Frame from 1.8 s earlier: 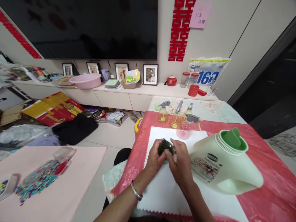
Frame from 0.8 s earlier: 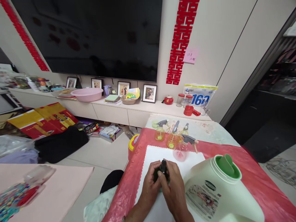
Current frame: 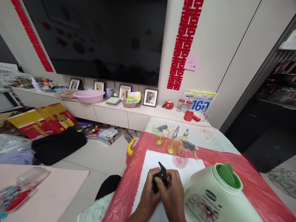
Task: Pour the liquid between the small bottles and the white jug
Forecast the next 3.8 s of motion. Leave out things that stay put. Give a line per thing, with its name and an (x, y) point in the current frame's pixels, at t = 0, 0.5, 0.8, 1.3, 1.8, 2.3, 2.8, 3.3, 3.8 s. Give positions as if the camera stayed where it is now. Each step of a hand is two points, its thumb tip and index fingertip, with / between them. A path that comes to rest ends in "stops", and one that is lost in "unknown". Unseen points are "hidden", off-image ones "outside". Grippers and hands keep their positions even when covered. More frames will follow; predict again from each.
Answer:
dark green pump bottle: (161, 180) (161, 180) (162, 181) (163, 179) (162, 181) (161, 180) (170, 206) outside (227, 161)
left hand: (165, 184)/(160, 173) (165, 187)/(158, 170) (166, 187)/(157, 170) (167, 187)/(158, 170) (166, 187)/(158, 170) (165, 186)/(157, 169) (153, 217)/(150, 185) (160, 183)/(159, 173) (161, 185)/(161, 175)
right hand: (160, 176)/(163, 174) (160, 176)/(162, 172) (159, 175)/(164, 175) (160, 177)/(164, 171) (160, 177)/(164, 173) (160, 177)/(162, 175) (178, 218)/(176, 202) outside (232, 153)/(238, 155)

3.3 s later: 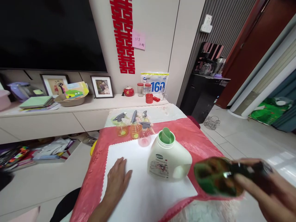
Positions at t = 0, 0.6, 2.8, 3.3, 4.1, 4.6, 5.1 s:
dark green pump bottle: (222, 177) (180, 125) (166, 128) stops
pink translucent spray bottle: (144, 139) (144, 139) (128, 199) (129, 213) outside outside (120, 220)
grey and pink trigger spray head: (146, 125) (146, 125) (115, 174) (117, 178) (98, 182) (96, 172) (111, 154)
left hand: (128, 170)/(126, 161) (129, 171)/(128, 162) (136, 201)/(127, 176) (135, 214)/(131, 182) outside/(125, 198) (102, 198)/(116, 195) outside/(123, 201)
right hand: (231, 172)/(233, 163) (180, 119)/(184, 119) (132, 190)/(136, 178) (120, 185)/(126, 178) (117, 188)/(114, 181) (112, 174)/(113, 167) (118, 158)/(124, 152)

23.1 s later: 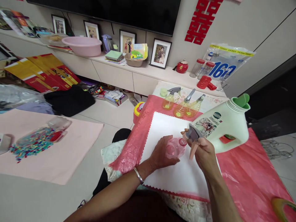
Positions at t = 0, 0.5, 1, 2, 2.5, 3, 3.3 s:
grey and pink trigger spray head: (194, 136) (190, 143) (188, 145) hidden hidden (183, 143) (183, 141)
left hand: (178, 162)/(174, 137) (177, 162)/(176, 141) (176, 153)/(173, 136) (180, 142)/(181, 140) (178, 142)/(181, 142) (178, 145)/(181, 142) (180, 144)/(180, 140)
right hand: (189, 140)/(187, 135) (189, 145)/(182, 137) (185, 147)/(181, 138) unknown

